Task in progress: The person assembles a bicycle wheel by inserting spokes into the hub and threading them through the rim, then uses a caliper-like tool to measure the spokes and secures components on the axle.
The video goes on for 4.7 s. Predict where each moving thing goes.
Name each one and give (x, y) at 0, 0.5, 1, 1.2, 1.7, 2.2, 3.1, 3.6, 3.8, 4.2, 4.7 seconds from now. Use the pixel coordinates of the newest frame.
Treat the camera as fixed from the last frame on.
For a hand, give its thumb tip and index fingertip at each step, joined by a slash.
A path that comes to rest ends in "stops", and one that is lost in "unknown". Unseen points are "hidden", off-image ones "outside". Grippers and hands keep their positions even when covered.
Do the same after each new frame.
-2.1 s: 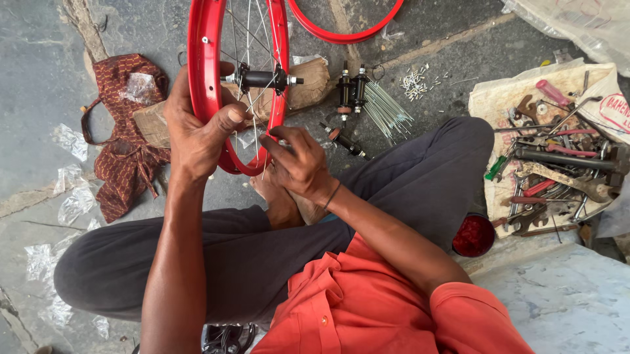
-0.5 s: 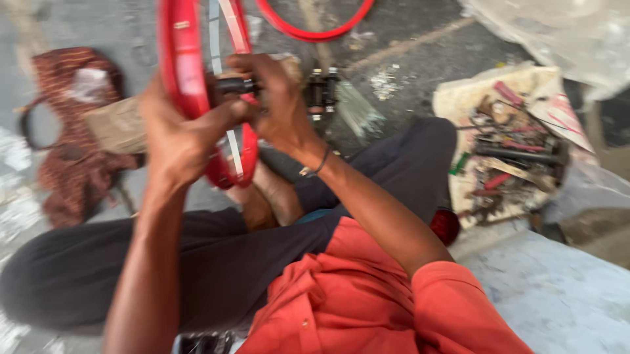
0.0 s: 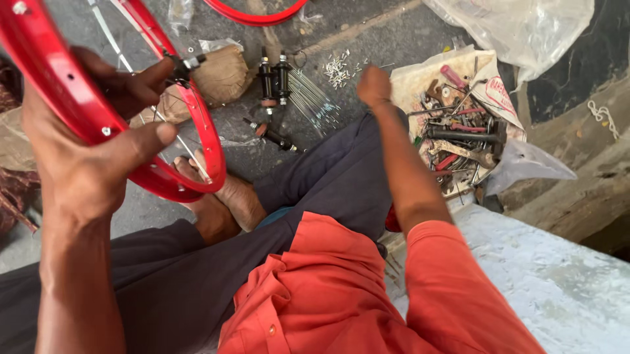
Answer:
red spoked bicycle wheel with black hub: (123, 84) (136, 61) (130, 80) (114, 78) (83, 86) (92, 89) (116, 91) (132, 82) (129, 79) (135, 82) (183, 213)
left hand: (164, 124)/(109, 78) (178, 132)/(153, 75) (182, 138)/(127, 60) (173, 139)/(125, 68) (155, 141)/(113, 65) (164, 141)/(122, 63) (35, 61)/outside (47, 56)/(26, 10) (45, 59)/(21, 9) (57, 61)/(28, 8) (112, 243)/(112, 184)
right hand: (358, 81)/(360, 79) (365, 93)/(365, 91) (276, 12)/(273, 16) (74, 71)/(45, 48) (98, 74)/(51, 43) (91, 89)/(53, 49) (84, 112)/(94, 86) (102, 84)/(87, 82) (92, 66)/(81, 82) (143, 76)/(129, 60) (202, 221)/(219, 222)

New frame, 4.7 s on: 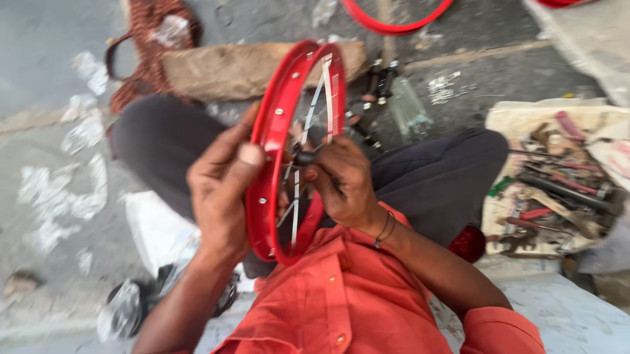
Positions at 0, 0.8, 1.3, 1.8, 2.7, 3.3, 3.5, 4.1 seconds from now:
red spoked bicycle wheel with black hub: (295, 152) (319, 147) (316, 153) (303, 166) (351, 151) (352, 146) stops
left hand: (250, 147)/(256, 109) (249, 180)/(264, 158) (269, 187)/(281, 138) (248, 182)/(281, 157) (255, 178)/(257, 163) (265, 179)/(260, 164) (264, 182)/(262, 165) (265, 171)/(258, 156)
right hand: (302, 168)/(313, 175) (304, 179)/(313, 193) (303, 189)/(316, 205) (303, 200)/(317, 214) (300, 184)/(319, 206) (300, 179)/(319, 201) (302, 178)/(321, 200) (300, 175)/(317, 197)

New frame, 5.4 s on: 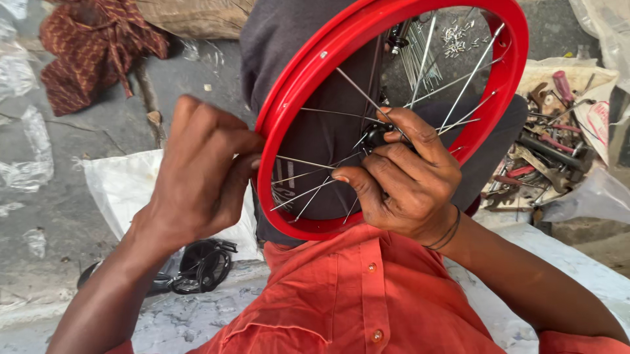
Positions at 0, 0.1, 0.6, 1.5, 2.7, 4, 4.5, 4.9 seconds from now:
red spoked bicycle wheel with black hub: (389, 116) (385, 114) (377, 111) (376, 104) (387, 133) outside outside outside
left hand: (263, 159)/(261, 143) (258, 156)/(261, 142) (253, 161)/(251, 141) (286, 198)/(256, 145) (416, 212)/(399, 146) (404, 39)/outside (406, 41)/outside (409, 38)/outside
right hand: (334, 169)/(366, 163) (331, 168)/(364, 162) (329, 169)/(361, 163) (351, 152)/(383, 142) (419, 122)/(389, 133) (466, 34)/(465, 41) outside outside

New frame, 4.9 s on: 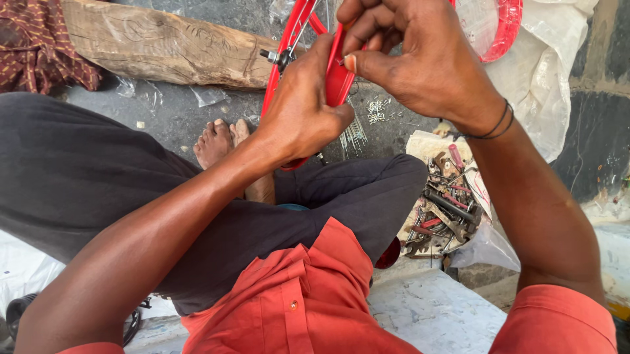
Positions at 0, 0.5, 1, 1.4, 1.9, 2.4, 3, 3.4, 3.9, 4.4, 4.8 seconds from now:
red spoked bicycle wheel with black hub: (315, 59) (314, 59) (329, 78) (342, 70) (338, 60) (341, 57) (340, 59) (324, 51) (329, 51) (359, 55) (345, 47)
left hand: (342, 105)/(339, 45) (347, 96)/(346, 49) (340, 47)/(331, 45) (341, 37)/(337, 1) (334, 33)/outside (331, 29)/outside (322, 27)/outside (306, 59)/(296, 53) (359, 98)/(336, 48) (378, 107)/(362, 48) (363, 85)/(350, 40)
right hand: (346, 56)/(343, 15) (343, 68)/(357, 64) (364, 43)/(374, 59) (336, 69)/(320, 46) (319, 48)/(296, 36) (321, 53)/(311, 39) (326, 61)/(330, 41) (372, 56)/(372, 48) (328, 93)/(335, 92) (352, 96)/(354, 65) (347, 91)/(341, 84)

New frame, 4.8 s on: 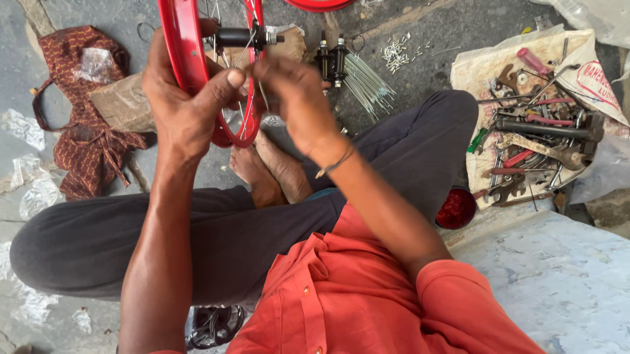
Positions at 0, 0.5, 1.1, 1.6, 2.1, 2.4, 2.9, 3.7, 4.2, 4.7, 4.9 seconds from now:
red spoked bicycle wheel with black hub: (215, 41) (212, 53) (211, 48) (196, 52) (184, 46) (185, 32) (170, 49) (165, 59) (170, 59) (188, 60) (198, 58)
left hand: (239, 71)/(206, 34) (241, 74)/(199, 20) (259, 80)/(234, 42) (245, 84)/(227, 70) (229, 73)/(189, 33) (234, 80)/(186, 21) (231, 94)/(189, 37) (224, 93)/(189, 40) (222, 92)/(178, 37) (109, 44)/(115, 13) (125, 38)/outside
right hand: (260, 76)/(255, 72) (241, 27)/(241, 20) (242, 51)/(247, 41) (301, 43)/(298, 30) (392, 80)/(406, 85) (392, 68)/(397, 76) (164, 40)/(146, 37) (159, 64)/(158, 46) (165, 49)/(175, 33) (203, 62)/(190, 54) (192, 65)/(183, 64)

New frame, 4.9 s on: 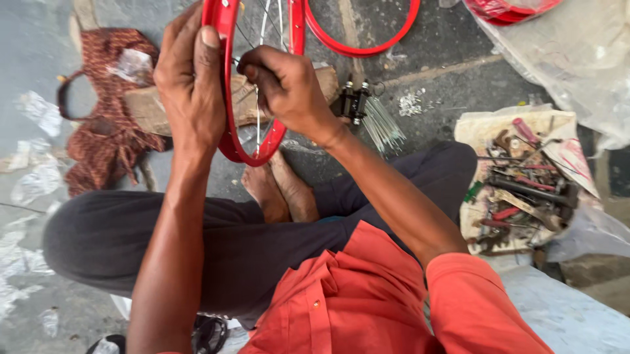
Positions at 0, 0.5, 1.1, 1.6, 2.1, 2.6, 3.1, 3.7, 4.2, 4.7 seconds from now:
red spoked bicycle wheel with black hub: (256, 64) (261, 62) (259, 62) (262, 60) (276, 42) (258, 50) (254, 57) (241, 52) (210, 56) (211, 62)
left hand: (208, 35)/(209, 5) (220, 39)/(219, 6) (220, 41)/(218, 8) (218, 36)/(216, 5) (291, 81)/(248, 41) (281, 77)/(243, 45) (294, 83)/(265, 52) (286, 70)/(258, 47) (272, 76)/(253, 44) (266, 79)/(246, 44)
right hand: (247, 69)/(239, 67) (245, 47)/(228, 67) (243, 69)/(230, 52) (245, 53)/(225, 54) (344, 18)/(339, 16) (433, 97)/(432, 97) (428, 106)/(433, 111) (255, 52)/(254, 45) (231, 66)/(206, 34) (228, 65)/(228, 62)

